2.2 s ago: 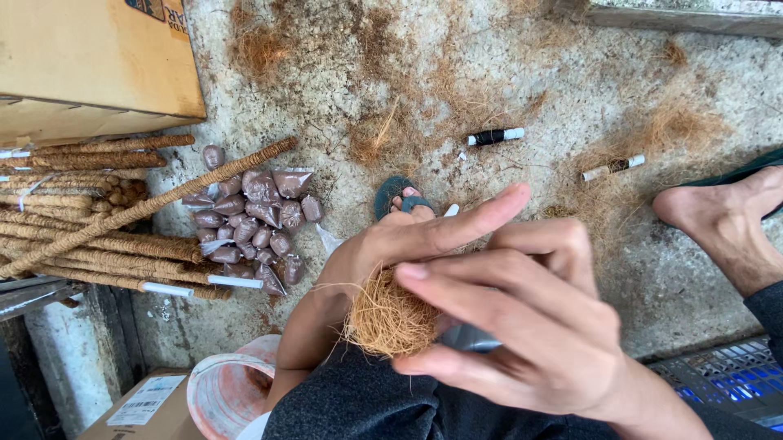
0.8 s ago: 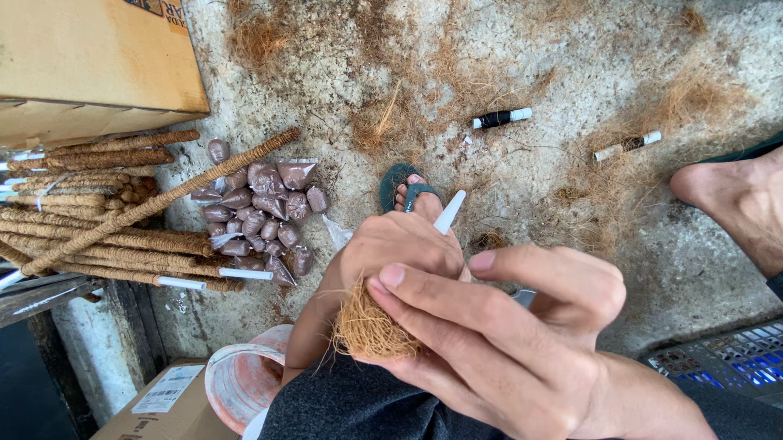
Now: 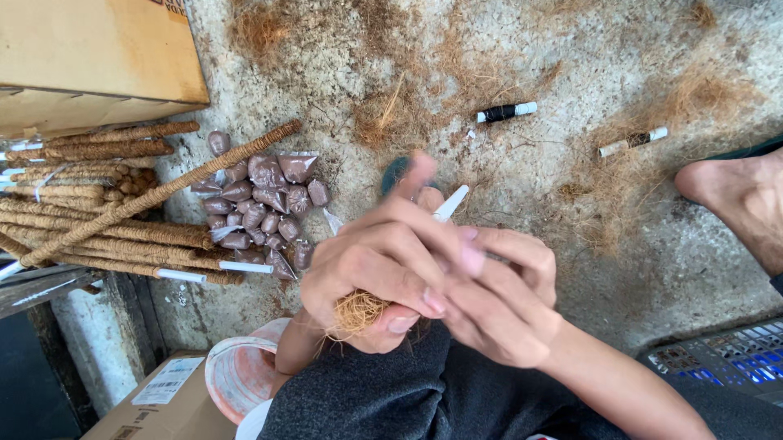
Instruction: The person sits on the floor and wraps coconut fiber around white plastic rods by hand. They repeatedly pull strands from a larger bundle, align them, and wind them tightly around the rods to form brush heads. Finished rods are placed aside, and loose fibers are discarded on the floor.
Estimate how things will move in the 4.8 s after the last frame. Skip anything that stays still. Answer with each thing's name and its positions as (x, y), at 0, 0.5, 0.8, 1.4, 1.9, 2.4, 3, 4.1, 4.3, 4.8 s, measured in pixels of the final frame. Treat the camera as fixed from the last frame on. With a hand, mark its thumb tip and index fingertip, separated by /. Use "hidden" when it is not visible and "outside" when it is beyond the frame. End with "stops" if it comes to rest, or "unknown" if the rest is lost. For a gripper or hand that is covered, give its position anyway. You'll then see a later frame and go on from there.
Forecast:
white rod wrapped in loose coconut fiber: (363, 306) (373, 298) (358, 280) (330, 275) (382, 261) (406, 275) (450, 262) (393, 227) (399, 231) (393, 223)
left hand: (431, 295)/(420, 293) (445, 317)/(419, 290) (421, 294)/(423, 275) (423, 273)/(420, 248) (436, 242)/(436, 200) (450, 256)/(457, 193) (375, 281)/(361, 162) (397, 250)/(395, 199) (405, 254)/(402, 205) (416, 240)/(391, 192)
right hand: (426, 284)/(442, 264) (408, 287)/(437, 272) (450, 284)/(440, 263) (390, 339)/(326, 247) (390, 347)/(354, 286) (395, 349)/(369, 311) (429, 319)/(418, 276) (424, 265)/(459, 216) (454, 256)/(490, 214) (446, 242)/(485, 211)

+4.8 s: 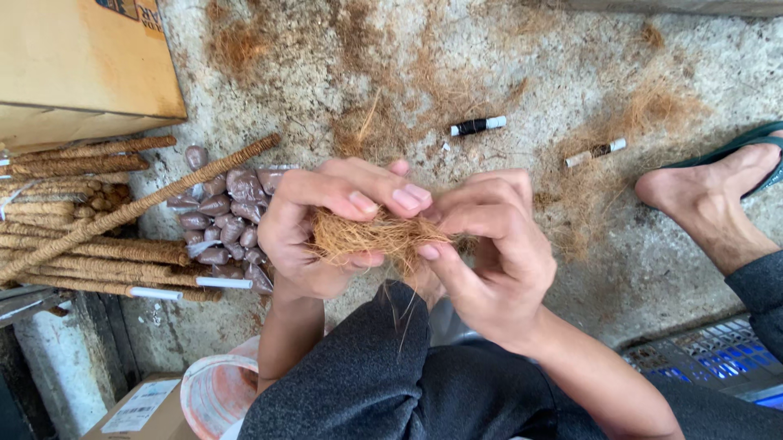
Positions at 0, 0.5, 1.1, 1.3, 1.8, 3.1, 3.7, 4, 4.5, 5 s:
white rod wrapped in loose coconut fiber: (365, 232) (347, 224) (349, 241) (353, 231) (359, 221) (351, 209) (349, 209) stops
small tuft of coconut fiber: hidden (548, 167) (449, 266) (478, 248) (575, 187) (493, 163) (535, 192) (571, 164) (498, 178) (506, 232)
left hand: (385, 248)/(361, 203) (348, 237)/(330, 198) (363, 261)/(352, 216) (391, 248)/(363, 206) (401, 224)/(381, 182) (401, 198)/(378, 177) (401, 201)/(377, 176) (409, 194)/(383, 172) (400, 184)/(380, 168) (396, 188)/(376, 171)
right hand: (415, 249)/(449, 219) (592, 150)/(584, 161) (409, 249)/(427, 235) (387, 253)/(404, 245) (650, 175)/(555, 158) (513, 175)/(487, 177) (506, 188)/(521, 192) (524, 166)/(563, 147) (504, 176)/(476, 154) (459, 215)/(483, 210)

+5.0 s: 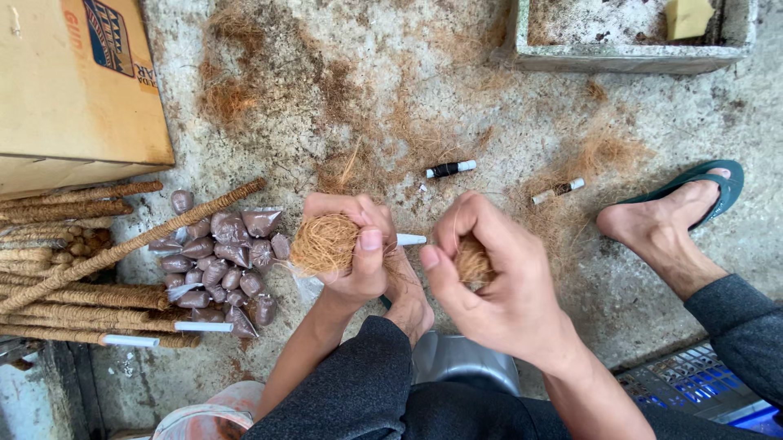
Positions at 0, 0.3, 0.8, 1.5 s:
small tuft of coconut fiber: (473, 263) (485, 243) (406, 249) (387, 261)
left hand: (375, 226)/(358, 211) (382, 229)/(364, 211) (374, 231)/(357, 214) (359, 287)/(358, 206)
right hand: (432, 248)/(452, 244) (442, 219)/(431, 186) (408, 244)/(404, 163) (368, 258)/(377, 247)

